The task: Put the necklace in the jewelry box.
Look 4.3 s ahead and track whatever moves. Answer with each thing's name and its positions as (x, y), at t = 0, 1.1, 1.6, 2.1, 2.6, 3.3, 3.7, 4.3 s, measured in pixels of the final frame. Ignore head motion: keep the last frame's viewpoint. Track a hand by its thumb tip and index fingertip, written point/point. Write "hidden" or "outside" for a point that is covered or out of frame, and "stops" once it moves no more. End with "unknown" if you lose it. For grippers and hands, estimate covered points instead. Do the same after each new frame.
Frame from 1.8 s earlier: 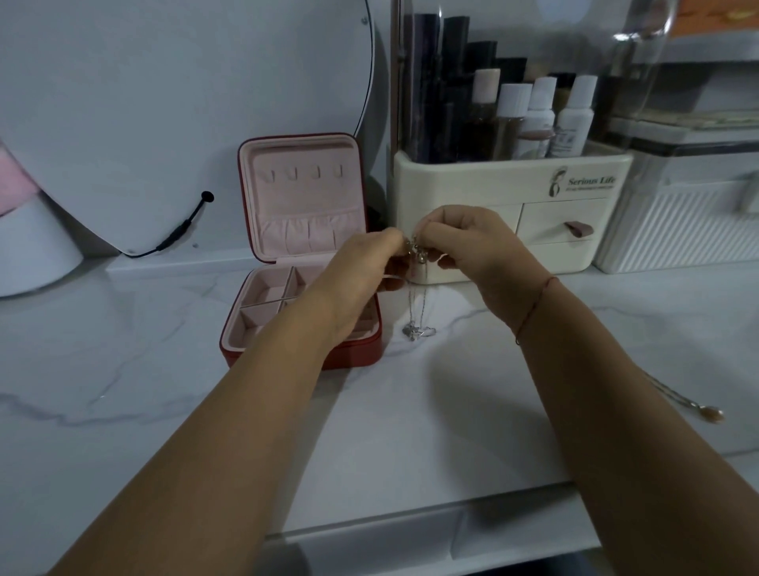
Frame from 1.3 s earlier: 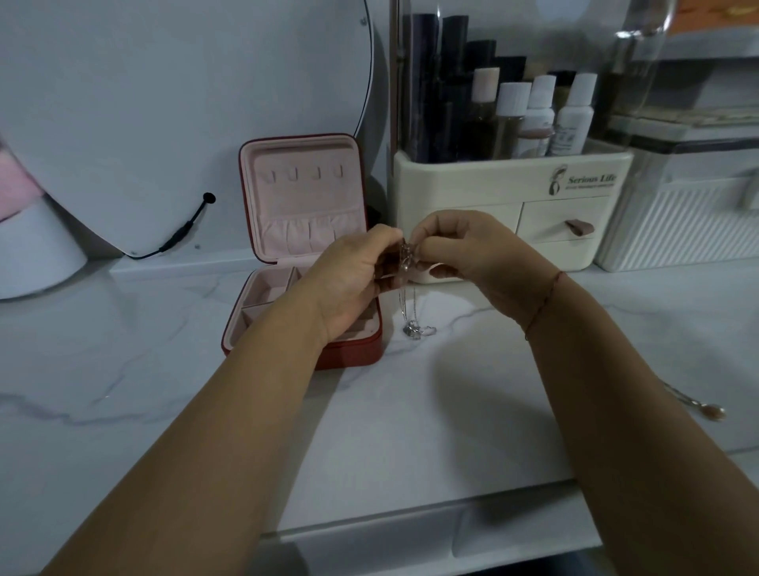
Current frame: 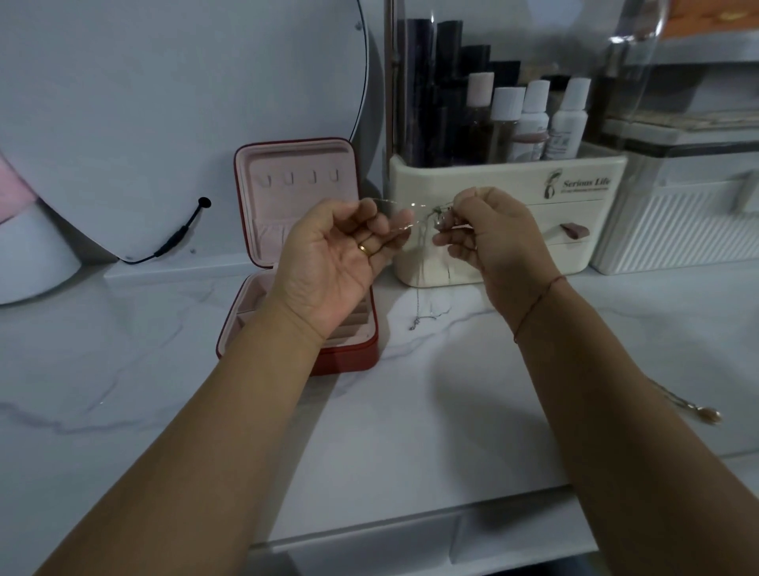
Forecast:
tangled thin silver chain necklace with pendants: (429, 243) (458, 251) (452, 261) (441, 268) (438, 263) (451, 252) (457, 222) (456, 227)
left hand: (365, 208)/(380, 209) (383, 220)/(377, 259) (407, 263)/(411, 251) (434, 247)/(440, 252) (420, 257)/(425, 258) (389, 231)/(401, 233) (372, 222)/(386, 220) (381, 209)/(398, 221)
right hand: (459, 197)/(452, 204) (506, 205)/(492, 206) (477, 195)/(469, 195) (466, 200)/(461, 202) (463, 212)/(457, 207) (488, 213)/(481, 202) (524, 213)/(520, 201) (515, 213)/(512, 204)

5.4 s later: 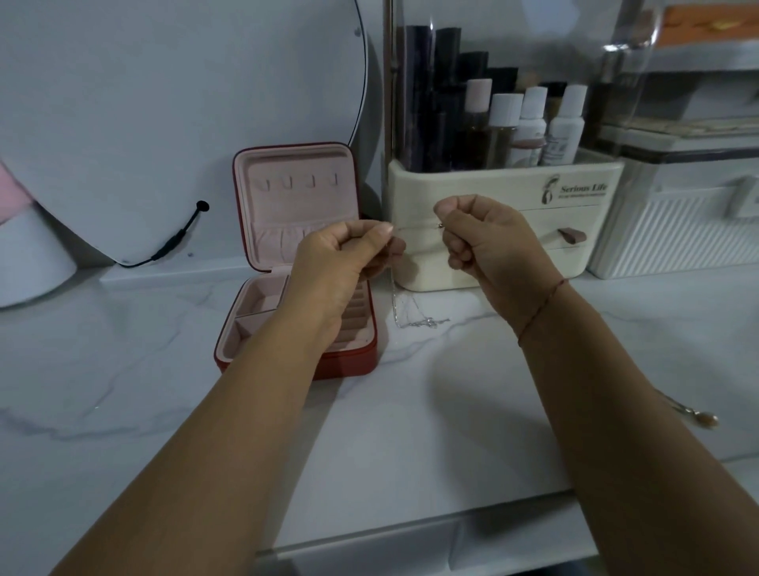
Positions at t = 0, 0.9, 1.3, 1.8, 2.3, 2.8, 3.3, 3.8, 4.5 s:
tangled thin silver chain necklace with pendants: (409, 267) (402, 208) (415, 294) (399, 371) (405, 372) (393, 378) (430, 362) (449, 363) (434, 367)
left hand: (386, 230)/(389, 228) (208, 204)/(225, 203) (280, 174)/(296, 182) (250, 299)/(278, 296) (287, 394)/(314, 395) (321, 432)/(357, 434) (414, 355)/(413, 326) (439, 366)/(447, 344) (430, 355)/(439, 335)
right hand: (439, 210)/(437, 213) (597, 196)/(593, 191) (555, 185)/(547, 179) (538, 263)/(523, 254) (475, 347)/(460, 345) (407, 366)/(411, 368) (436, 353)/(431, 346) (447, 360)/(447, 338) (432, 345)/(420, 339)

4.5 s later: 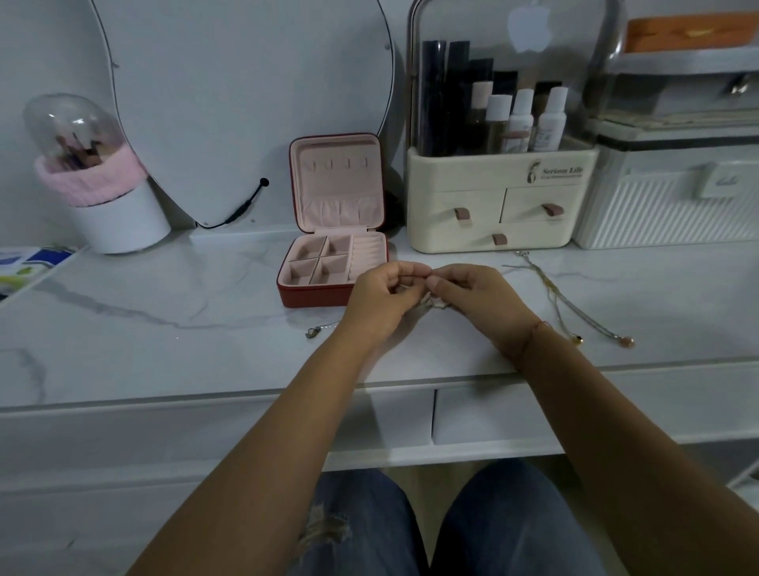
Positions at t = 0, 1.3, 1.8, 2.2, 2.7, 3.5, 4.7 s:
tangled thin silver chain necklace with pendants: (428, 297) (432, 292) (439, 285) (425, 291) (423, 295) (434, 298) (428, 292)
left hand: (425, 288)/(432, 273) (400, 287)/(428, 275) (421, 290)/(433, 287) (404, 270)/(414, 269) (421, 269)/(429, 263) (430, 277)/(438, 260) (419, 287)/(425, 242)
right hand: (427, 282)/(420, 279) (438, 268)/(437, 284) (454, 260)/(450, 272) (435, 276)/(432, 290) (419, 300)/(424, 289) (436, 284)/(434, 287) (436, 284)/(440, 290)

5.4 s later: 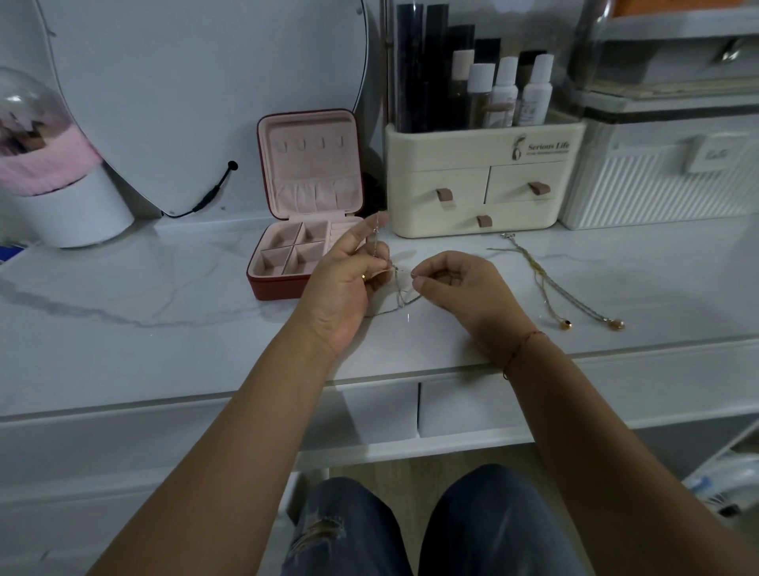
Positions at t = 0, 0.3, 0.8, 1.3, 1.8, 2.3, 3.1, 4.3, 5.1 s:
tangled thin silver chain necklace with pendants: (398, 285) (399, 287) (405, 285) (411, 284) (411, 286) (412, 288) (411, 289) (414, 287) (418, 301)
left hand: (382, 267)/(392, 218) (392, 269)/(395, 218) (402, 273)/(410, 217) (407, 281)/(409, 221) (408, 278)/(408, 229) (402, 284)/(410, 236) (389, 267)/(403, 235) (387, 259)/(392, 248) (370, 295)/(384, 294)
right hand: (413, 279)/(414, 277) (406, 283)/(416, 282) (404, 277)/(408, 276) (413, 274)/(414, 280) (417, 271)/(417, 277) (437, 258)/(433, 267) (453, 247)/(453, 263) (455, 248)/(454, 258) (458, 256)/(452, 242)

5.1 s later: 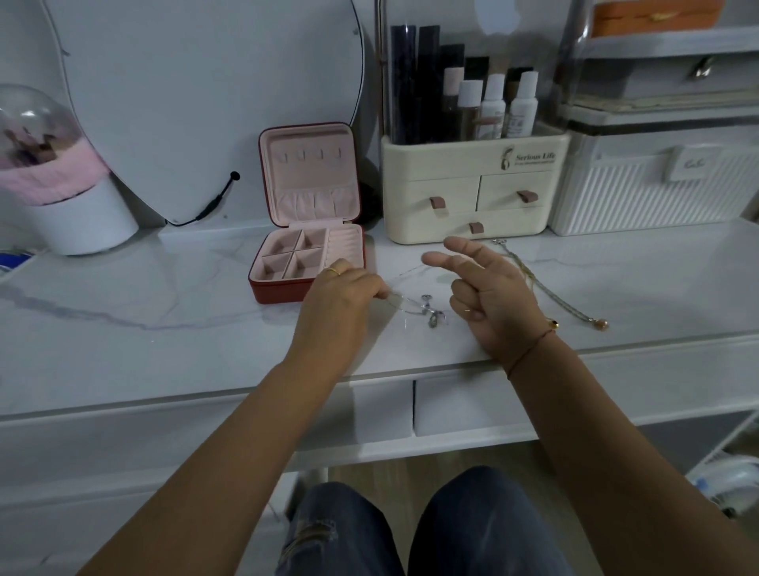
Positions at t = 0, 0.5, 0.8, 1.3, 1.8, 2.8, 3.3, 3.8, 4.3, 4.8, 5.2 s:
tangled thin silver chain necklace with pendants: (413, 303) (426, 304) (444, 303) (433, 276) (419, 275) (401, 256) (407, 264) (407, 288) (389, 289) (391, 275) (401, 277)
left hand: (366, 297)/(380, 297) (416, 288)/(419, 259) (428, 291)/(434, 288) (404, 264)/(413, 267) (364, 223)/(369, 236) (372, 189)/(382, 194) (353, 203)/(354, 219) (345, 222)/(352, 231) (368, 210)/(377, 213) (396, 199)/(404, 199) (402, 198)/(406, 199)
right hand: (450, 260)/(444, 247) (437, 267)/(418, 257) (446, 219)/(421, 209) (454, 186)/(417, 189) (460, 240)/(437, 221) (430, 236)/(402, 288) (436, 241)/(430, 277) (448, 237)/(448, 258) (416, 262)/(403, 275) (395, 226)/(391, 222) (394, 224)/(390, 223)

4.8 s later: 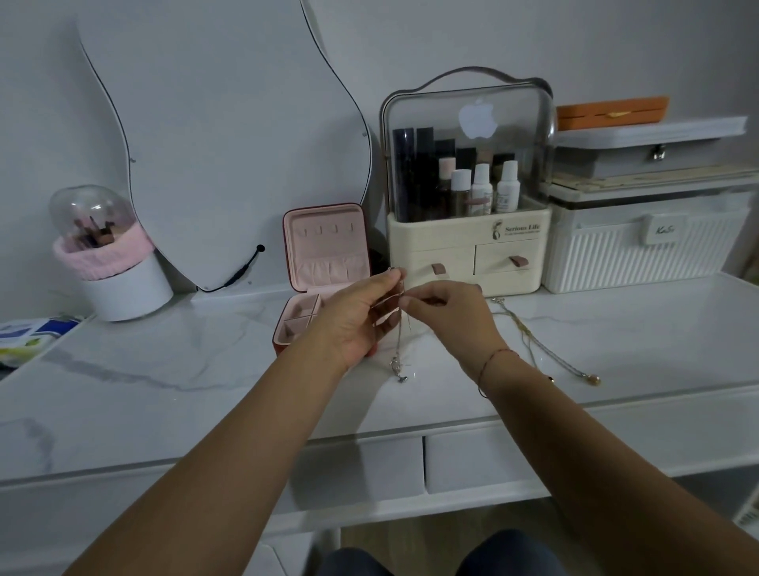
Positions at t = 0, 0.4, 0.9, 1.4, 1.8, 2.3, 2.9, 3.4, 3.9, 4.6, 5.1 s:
tangled thin silver chain necklace with pendants: (398, 338) (407, 341) (408, 345) (408, 344) (402, 321) (404, 347) (405, 335) (415, 343) (400, 353) (403, 358) (411, 362)
left hand: (401, 274)/(407, 274) (406, 273)/(409, 274) (408, 293)/(414, 293) (382, 290)/(384, 297) (351, 288)/(351, 300) (391, 333)/(385, 330) (399, 355)/(384, 341) (406, 334)/(399, 333) (404, 337)/(396, 331) (399, 357)/(398, 343) (395, 364)/(395, 349)
right hand: (401, 296)/(397, 293) (400, 295)/(397, 294) (408, 287)/(403, 288) (418, 298)/(413, 304) (436, 294)/(440, 299) (442, 292)/(424, 298) (451, 293)/(442, 299) (433, 311)/(429, 314) (405, 338)/(401, 341) (432, 317)/(431, 327) (424, 314)/(425, 322)

